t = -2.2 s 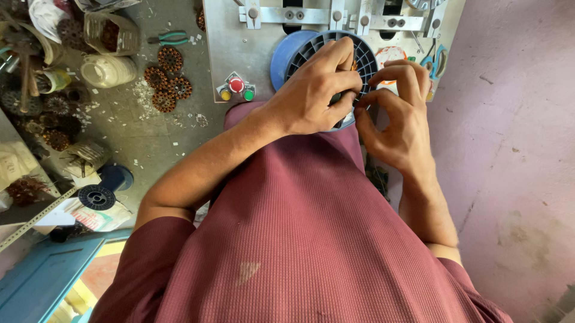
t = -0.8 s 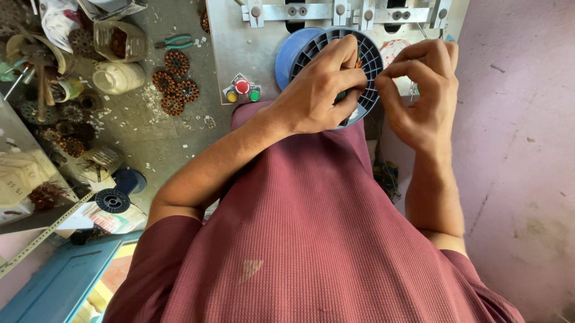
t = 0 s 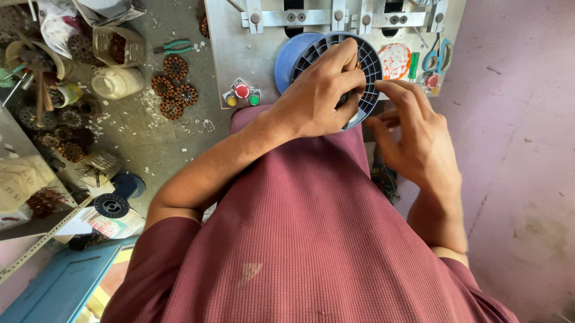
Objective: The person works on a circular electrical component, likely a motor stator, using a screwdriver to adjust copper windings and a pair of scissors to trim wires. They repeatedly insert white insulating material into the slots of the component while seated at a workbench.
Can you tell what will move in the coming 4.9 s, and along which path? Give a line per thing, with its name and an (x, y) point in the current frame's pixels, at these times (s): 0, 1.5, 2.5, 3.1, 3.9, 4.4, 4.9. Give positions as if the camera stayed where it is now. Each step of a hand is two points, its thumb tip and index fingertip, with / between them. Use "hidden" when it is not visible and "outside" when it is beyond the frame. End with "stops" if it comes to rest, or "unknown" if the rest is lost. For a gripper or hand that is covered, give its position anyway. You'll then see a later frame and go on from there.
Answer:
copper-wound motor stator on a shaft: (354, 76) (341, 97) (352, 83) (347, 88) (379, 70) (378, 55) (378, 55)
left hand: (358, 96)/(354, 91) (360, 78)/(364, 73) (339, 55)/(337, 53) (323, 92)/(330, 77) (283, 86)/(284, 83) (303, 86)/(296, 55) (329, 98)/(319, 76)
right hand: (379, 129)/(386, 102) (366, 111)/(372, 109) (360, 91)/(378, 74) (439, 46)/(450, 43) (431, 55)/(449, 46) (388, 85)/(398, 73) unknown

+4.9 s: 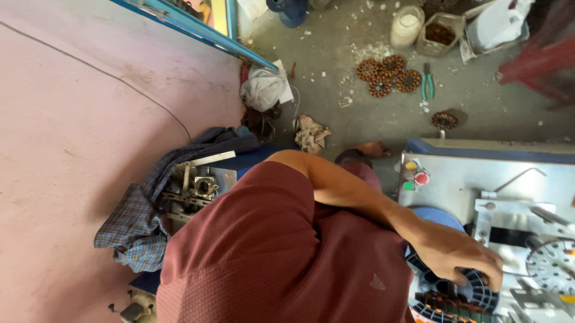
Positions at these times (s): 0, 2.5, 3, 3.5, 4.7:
copper-wound motor stator on a shaft: (451, 306) (451, 306) (451, 306) (451, 306) (519, 297)

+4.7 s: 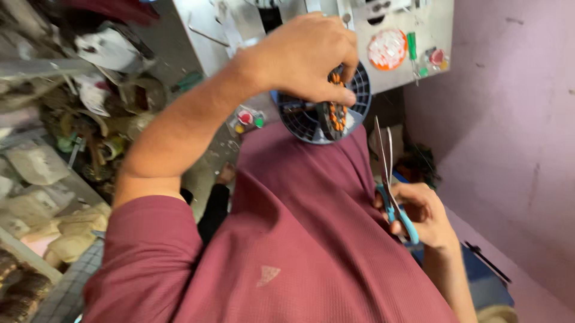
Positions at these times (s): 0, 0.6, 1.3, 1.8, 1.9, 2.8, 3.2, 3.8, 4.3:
copper-wound motor stator on a shaft: (333, 108) (352, 113) (355, 128) (357, 126) (357, 126) (355, 125) (357, 125) (362, 121) (359, 120)
blue-handled scissors: (390, 193) (390, 193) (400, 200) (393, 191) (394, 191) (388, 184) (389, 181) (394, 181) (393, 174)
left hand: (357, 89)/(341, 65) (363, 102)/(354, 79) (375, 108)/(371, 84) (371, 109)/(367, 98) (369, 112)/(363, 98) (368, 112)/(368, 104) (374, 109)/(374, 102) (383, 106)/(378, 103) (383, 103)/(377, 98)
right hand: (393, 234)/(382, 207) (394, 229)/(389, 213) (403, 234)/(396, 221) (398, 224)/(393, 215) (398, 225)/(393, 216) (395, 219)/(390, 210) (396, 213)/(390, 203) (396, 214)/(388, 204) (398, 205)/(388, 197)

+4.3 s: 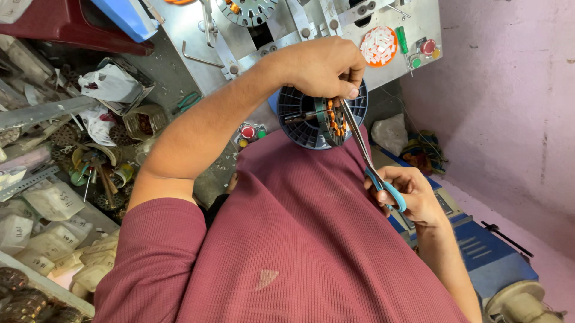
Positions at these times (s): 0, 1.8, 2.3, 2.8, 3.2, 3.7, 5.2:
copper-wound motor stator on a shaft: (331, 117) (270, 132) (270, 132) (270, 132) (239, 113) (256, 92) (262, 101)
blue-handled scissors: (371, 167) hidden hidden (376, 35) (376, 28) (376, 16) (376, 16)
green-handled screwdriver: (403, 46) (403, 46) (403, 46) (403, 46) (403, 46) (347, 39) (217, 139)
right hand: (378, 196)/(369, 186) (369, 144)/(367, 135) (374, 119)/(378, 118) (371, 53)/(386, 38) (370, 61)/(376, 49) (373, 56)/(386, 28) (290, 117)/(313, 144)

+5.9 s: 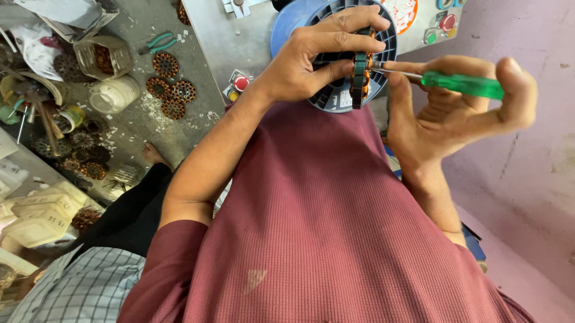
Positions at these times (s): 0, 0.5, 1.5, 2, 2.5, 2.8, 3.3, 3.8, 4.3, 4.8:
copper-wound motor stator on a shaft: (362, 70) (360, 73) (354, 72) (362, 73) (388, 59) (388, 59) (388, 59) (376, 69) (368, 77) (371, 78)
green-handled screwdriver: (445, 82) (428, 51) (415, 26) (424, 26) (468, 92) (462, 162) (424, 137) (418, 118) (401, 116) (397, 101)
small white insulating piece: hidden hidden hidden hidden (400, 68) (390, 112) (378, 111) (384, 79) stops
left hand: (356, 73)/(377, 48) (355, 75)/(371, 53) (324, 55)/(345, 18) (327, 56)/(345, 22) (374, 92)/(377, 69) (389, 115)/(390, 105) (369, 113)/(374, 110) (355, 75)/(389, 42) (367, 81)/(385, 58) (367, 82)/(385, 57)
right hand: (398, 70)/(491, 81) (386, 61)/(445, 42) (394, 24)/(404, 17) (400, 22)/(408, 20) (410, 66)/(425, 68) (396, 110)/(402, 111) (387, 105)/(393, 101) (389, 84)/(400, 81) (385, 85)/(393, 85) (386, 85)/(388, 82)

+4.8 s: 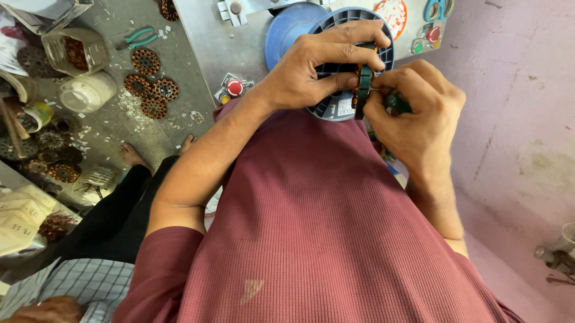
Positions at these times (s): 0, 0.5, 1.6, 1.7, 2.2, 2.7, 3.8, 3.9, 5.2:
copper-wound motor stator on a shaft: (365, 82) (362, 83) (366, 85) (366, 85) (366, 85) (366, 85) (362, 66) (363, 67) (347, 72)
green-handled screwdriver: (396, 104) (414, 76) (437, 95) (437, 97) (443, 98) (471, 104) (414, 119) (419, 105) (434, 39)
left hand: (360, 86)/(379, 62) (353, 93)/(377, 58) outside outside outside unknown
right hand: (378, 89)/(381, 86) (371, 87)/(382, 79) (445, 91)/(472, 72) (440, 93)/(468, 75) (438, 95)/(469, 78) (450, 101)/(510, 95) (395, 98)/(440, 133) (397, 90)/(451, 117) (424, 31)/(425, 18)

